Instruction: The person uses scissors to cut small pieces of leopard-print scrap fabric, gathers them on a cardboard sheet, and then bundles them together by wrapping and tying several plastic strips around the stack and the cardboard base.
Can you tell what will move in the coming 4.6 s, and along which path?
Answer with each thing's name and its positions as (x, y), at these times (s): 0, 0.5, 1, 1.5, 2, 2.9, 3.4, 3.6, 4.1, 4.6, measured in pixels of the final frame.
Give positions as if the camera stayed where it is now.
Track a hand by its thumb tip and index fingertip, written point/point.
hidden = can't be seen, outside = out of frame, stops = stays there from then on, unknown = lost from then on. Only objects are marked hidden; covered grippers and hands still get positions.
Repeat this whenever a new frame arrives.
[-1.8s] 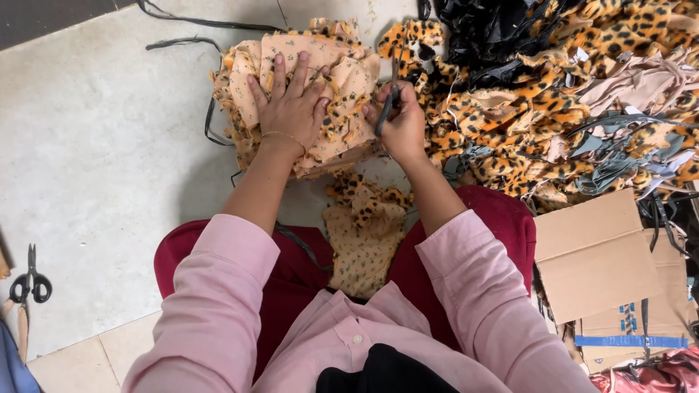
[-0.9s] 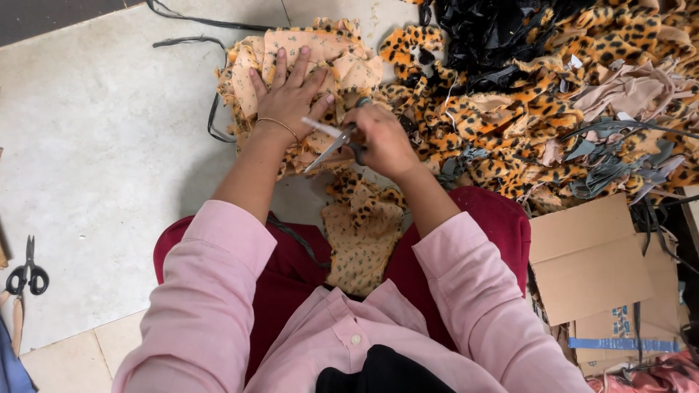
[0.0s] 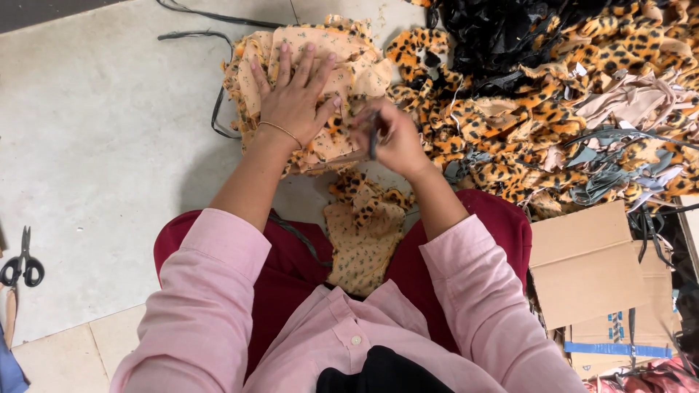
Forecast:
black-handled scissors with grey-green inner grips: (375, 129) (347, 59) (329, 54) (331, 48) (310, 65) (312, 56) (306, 52) (299, 57) (399, 86) (434, 116)
left hand: (340, 95)/(331, 54) (318, 86)/(313, 86) (314, 83)/(310, 81) (264, 66)/(266, 52) (255, 72)/(239, 63) (264, 64)/(261, 58) (307, 57)/(290, 71) (305, 49)/(310, 45) (382, 85)/(375, 64) (405, 189)/(405, 179)
right hand: (348, 136)/(356, 121) (337, 76)/(344, 62) (338, 77)/(338, 58) (333, 78)/(346, 76) (324, 90)/(315, 73) (322, 84)/(314, 73) (318, 75)/(325, 62) (324, 103)/(319, 67) (400, 99)/(392, 73) (426, 162)/(440, 144)

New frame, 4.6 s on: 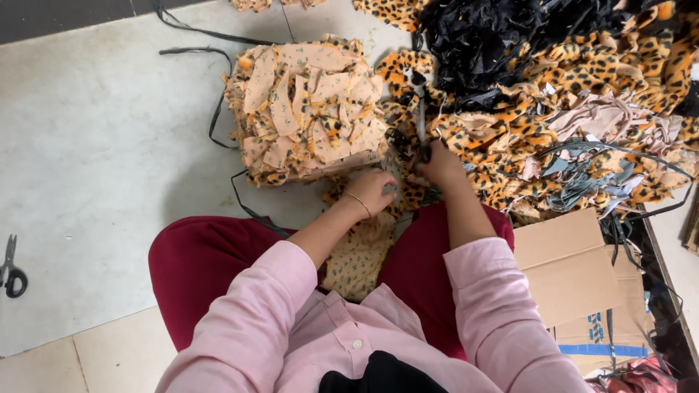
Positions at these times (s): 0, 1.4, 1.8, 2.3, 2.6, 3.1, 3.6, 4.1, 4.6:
black-handled scissors with grey-green inner grips: (422, 129) (414, 142) (415, 132) (440, 127) (463, 123) (417, 161) (411, 139) stops
short leopard-print fabric piece: hidden (389, 127) (396, 122) (405, 119) (395, 129) (351, 81) (376, 118) (367, 116) (369, 110)
left hand: (396, 196)/(395, 187) (396, 111)/(389, 130) (402, 110)/(399, 118) (404, 110)/(398, 114) (402, 121)/(398, 125) (367, 76)/(349, 77) (391, 119)/(379, 115) (375, 117)/(366, 116) (374, 108)/(368, 104)
right hand: (415, 171)/(428, 155) (425, 167)/(398, 161) (412, 161)/(401, 150) (434, 151)/(422, 141) (459, 135)/(444, 128) (442, 180)/(404, 183) (424, 157)/(396, 158) (415, 166)/(397, 157) (409, 167)/(397, 156)

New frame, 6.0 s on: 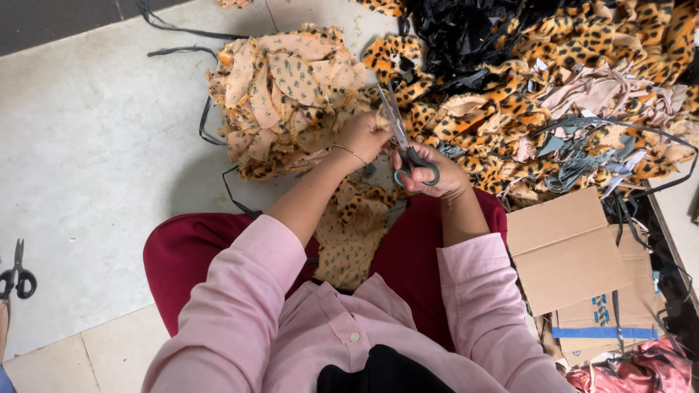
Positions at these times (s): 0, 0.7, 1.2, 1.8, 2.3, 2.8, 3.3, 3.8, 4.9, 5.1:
black-handled scissors with grey-green inner grips: (403, 145) (408, 133) (399, 140) (410, 134) (384, 151) (383, 145) (380, 150) (381, 150) (390, 146) (392, 143)
long leopard-print fabric strip: (381, 120) (385, 114) (381, 126) (380, 126) (359, 118) (360, 123) (359, 128) (366, 138) (371, 149) (368, 149)
left hand: (396, 130)/(392, 133) (372, 97)/(375, 113) (380, 141)/(378, 118) (373, 144)/(361, 148) (365, 139)/(357, 129) (372, 136)/(364, 135) (367, 146)/(362, 143) (377, 159)/(368, 152) (373, 181)/(359, 168) (366, 177)/(351, 167)
right hand: (410, 178)/(393, 165) (422, 148)/(392, 157) (406, 157)/(383, 157) (414, 155)/(388, 146) (383, 178)/(371, 166) (378, 170)/(372, 164) (371, 180)/(371, 170) (372, 176)/(376, 171) (379, 174)/(380, 165) (379, 173)/(383, 166)

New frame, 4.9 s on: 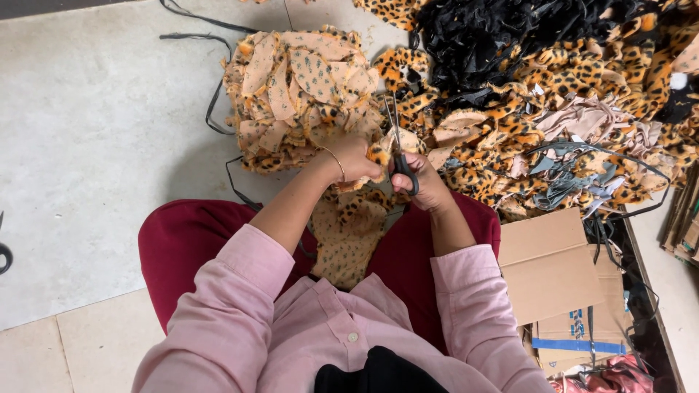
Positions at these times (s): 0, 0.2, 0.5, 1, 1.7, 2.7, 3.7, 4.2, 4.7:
black-handled scissors with grey-green inner grips: (399, 151) (401, 148) (405, 145) (405, 145) (426, 133) (405, 54) (272, 136) (269, 131) (274, 125)
long leopard-print fabric strip: (380, 152) (377, 151) (376, 153) (374, 156) (373, 146) (304, 89) (258, 111) stops
left hand: (380, 182)/(366, 169) (374, 177)/(359, 168) (376, 178)/(359, 168) (375, 183)/(359, 175) (384, 159)/(374, 154) (248, 80)/(238, 78) (258, 108)/(249, 99) (255, 115)/(250, 105) (259, 118)/(253, 106)
right hand: (386, 176)/(387, 168) (386, 175)/(389, 169) (400, 166)/(390, 164) (389, 166)/(391, 165) (398, 153)/(406, 137) (370, 71)/(397, 58) (260, 160)/(282, 161) (255, 157)/(266, 156) (254, 150)/(271, 149)

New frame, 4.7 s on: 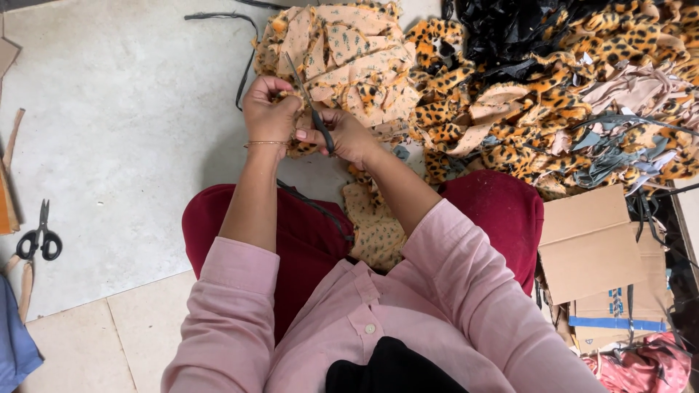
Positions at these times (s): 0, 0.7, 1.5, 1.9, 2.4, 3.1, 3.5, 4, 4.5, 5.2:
black-handled scissors with grey-green inner grips: (312, 108) (406, 142) (415, 137) (395, 142) (364, 168) (341, 177) (345, 185) (353, 175) (460, 160) hidden
long leopard-print fabric strip: (292, 98) (284, 83) hidden hidden hidden hidden hidden hidden hidden hidden
left hand: (294, 101)/(289, 88) (277, 74)/(265, 71) (425, 198)/(418, 155) (412, 174)/(418, 156) (364, 169)/(374, 156) (365, 190)/(364, 181) (365, 192)/(372, 183) (364, 190)/(374, 181) (498, 173)/(516, 153) (556, 216)/(541, 186)
right hand: (293, 134)/(308, 133) (397, 158)/(396, 163) (411, 139)/(412, 148) (395, 149)/(396, 150) (368, 183)/(378, 168) (369, 203)/(364, 183) (368, 220)/(366, 185) (398, 193)/(393, 180) (504, 159)/(503, 146) (597, 266)/(629, 277)

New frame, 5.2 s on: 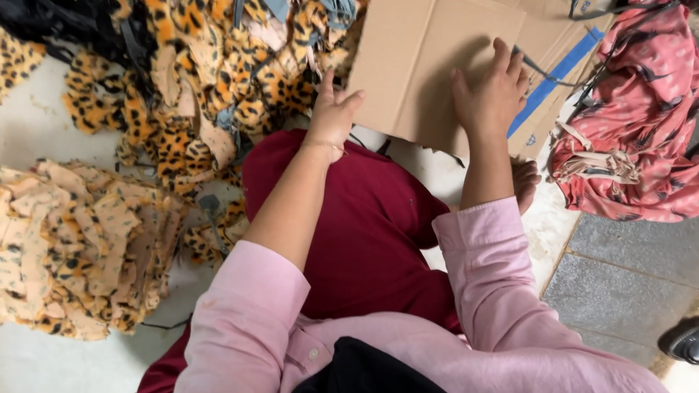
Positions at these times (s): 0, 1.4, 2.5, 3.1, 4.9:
creased cardboard sheet with green print on one side: (431, 68) outside (29, 279) (39, 269) (37, 281)
left hand: (361, 92)/(329, 69) (12, 338)/outside (20, 232)/outside (47, 226)/(11, 215) (12, 246)/outside
right hand: (457, 74)/(499, 42) (17, 227)/outside (91, 152)/(95, 150) (182, 156)/(160, 155) unknown

